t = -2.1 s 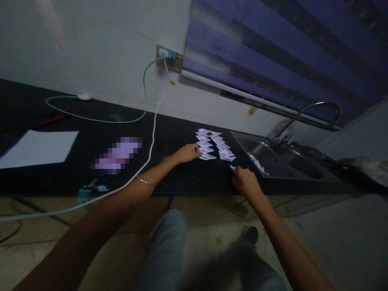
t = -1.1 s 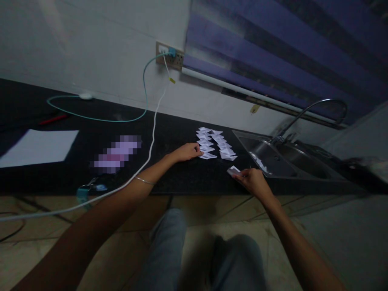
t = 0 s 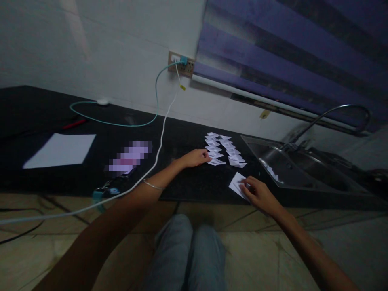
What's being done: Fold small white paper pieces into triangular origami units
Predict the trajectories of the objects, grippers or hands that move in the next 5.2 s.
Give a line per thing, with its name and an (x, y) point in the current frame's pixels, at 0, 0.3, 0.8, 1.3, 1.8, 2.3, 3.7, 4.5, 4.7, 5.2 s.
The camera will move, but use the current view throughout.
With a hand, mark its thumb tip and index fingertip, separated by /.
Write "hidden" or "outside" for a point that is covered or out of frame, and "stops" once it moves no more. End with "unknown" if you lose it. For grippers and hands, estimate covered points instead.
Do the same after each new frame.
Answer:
small white paper piece: (238, 185) (240, 181) (231, 159) (207, 144) (203, 143) (203, 150) (204, 140) (205, 139) (205, 137) (200, 132)
left hand: (212, 160)/(206, 161) (212, 153)/(207, 156) (219, 134)/(222, 147) (195, 126)/(211, 140) (204, 142)/(203, 142) (202, 136)/(207, 148) (207, 141)/(205, 144) (207, 143)/(204, 145) (206, 141)/(203, 143) (204, 136)/(200, 139)
right hand: (240, 185)/(240, 190) (243, 181)/(244, 185) (233, 137)/(239, 146) (214, 126)/(215, 129) (211, 133)/(213, 129) (208, 141)/(206, 139) (208, 136)/(208, 140) (210, 134)/(211, 144) (210, 134)/(210, 142) (203, 141)/(204, 148)

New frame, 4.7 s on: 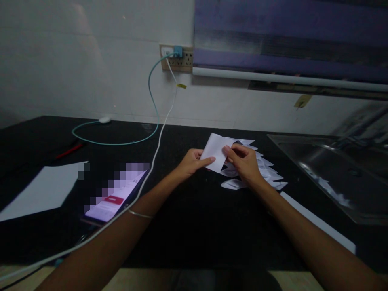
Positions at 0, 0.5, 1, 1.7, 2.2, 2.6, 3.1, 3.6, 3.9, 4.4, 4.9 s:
small white paper piece: (216, 152) (209, 145) (212, 143) (216, 143) (217, 143) (215, 145) (212, 146) (209, 146) (209, 147) (206, 152) (205, 152)
left hand: (218, 159)/(215, 160) (215, 151)/(210, 154) (217, 150)/(209, 165) (217, 153)/(200, 169) (217, 151)/(201, 174) (214, 148)/(201, 165) (212, 145)/(201, 164) (209, 142)/(201, 159) (207, 140)/(201, 154) (202, 136)/(199, 151) (196, 134)/(197, 148)
right hand: (223, 147)/(225, 157) (214, 158)/(217, 166) (219, 153)/(221, 162) (219, 153)/(223, 164) (220, 153)/(223, 165) (219, 155)/(224, 167) (216, 157)/(221, 167) (214, 157)/(220, 167) (213, 157)/(219, 168) (210, 161)/(216, 171) (210, 163)/(215, 173)

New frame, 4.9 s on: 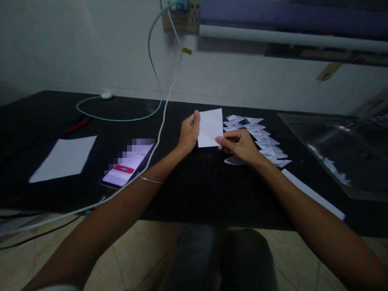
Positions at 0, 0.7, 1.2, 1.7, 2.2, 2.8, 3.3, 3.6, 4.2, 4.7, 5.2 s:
small white paper piece: (210, 128) (219, 129) (220, 133) (225, 136) (224, 133) (223, 128) (223, 129) (225, 130) (229, 147) (231, 152) (231, 150)
left hand: (201, 108)/(202, 124) (216, 125)/(213, 126) (206, 115)/(218, 123) (223, 136)/(221, 146) (222, 131)/(215, 135) (221, 127)/(215, 139) (223, 127)/(213, 147) (225, 130)/(215, 145) (229, 147)/(212, 156) stops
right hand: (214, 138)/(219, 149) (223, 129)/(223, 132) (228, 129)/(225, 125) (231, 124)/(227, 117) (225, 127)/(227, 126) (223, 129)/(223, 132) (222, 133)/(222, 130) (221, 133)/(222, 131) (221, 139)/(222, 139) (220, 144)/(220, 143) (220, 141)/(222, 142)

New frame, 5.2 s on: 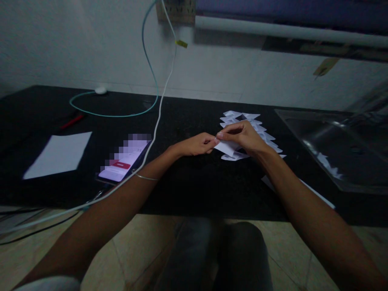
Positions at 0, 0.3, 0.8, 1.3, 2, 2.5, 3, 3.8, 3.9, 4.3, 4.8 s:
small white paper piece: (227, 145) (226, 143) (224, 143) (224, 136) (222, 130) (220, 136) (219, 130) (220, 131) (221, 133) (221, 133) (223, 125)
left hand: (224, 144)/(209, 152) (223, 142)/(209, 152) (224, 140)/(209, 150) (223, 136)/(210, 144) (219, 130)/(207, 140) (218, 125)/(210, 138) (217, 121)/(213, 135) (221, 125)/(218, 135) (222, 128)/(218, 138) (222, 130)/(219, 137) (218, 126)/(222, 130)
right hand: (216, 136)/(218, 138) (221, 126)/(224, 133) (216, 129)/(218, 134) (219, 127)/(226, 137) (225, 122)/(234, 135) (223, 125)/(233, 139) (212, 143)/(211, 122) (226, 125)/(221, 126) (225, 124)/(221, 125) (226, 125)/(221, 125) (223, 126)/(223, 124)

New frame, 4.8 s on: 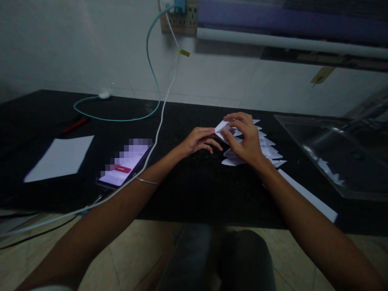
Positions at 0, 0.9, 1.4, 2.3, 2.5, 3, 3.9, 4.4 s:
left hand: (218, 131)/(222, 135) (223, 136)/(223, 141) (223, 137)/(220, 145) (221, 136)/(216, 146) stops
right hand: (223, 131)/(223, 129) (225, 129)/(226, 127) (221, 131)/(225, 129) (220, 131)/(228, 128) (221, 129)/(230, 119) (219, 128)/(223, 125) (226, 123)/(233, 138) (220, 129)/(223, 134)

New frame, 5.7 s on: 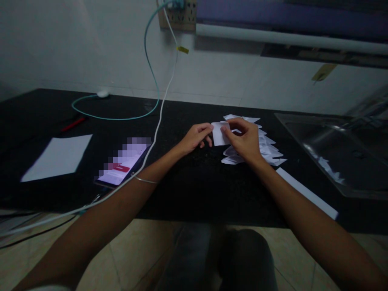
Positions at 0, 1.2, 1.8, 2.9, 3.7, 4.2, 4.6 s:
small white paper piece: (221, 133) (215, 139) (213, 139) (214, 141) (215, 134) stops
right hand: (223, 126)/(222, 126) (219, 139)/(211, 135) (217, 143)/(208, 140) (213, 135)/(215, 141) (216, 133)/(216, 133) stops

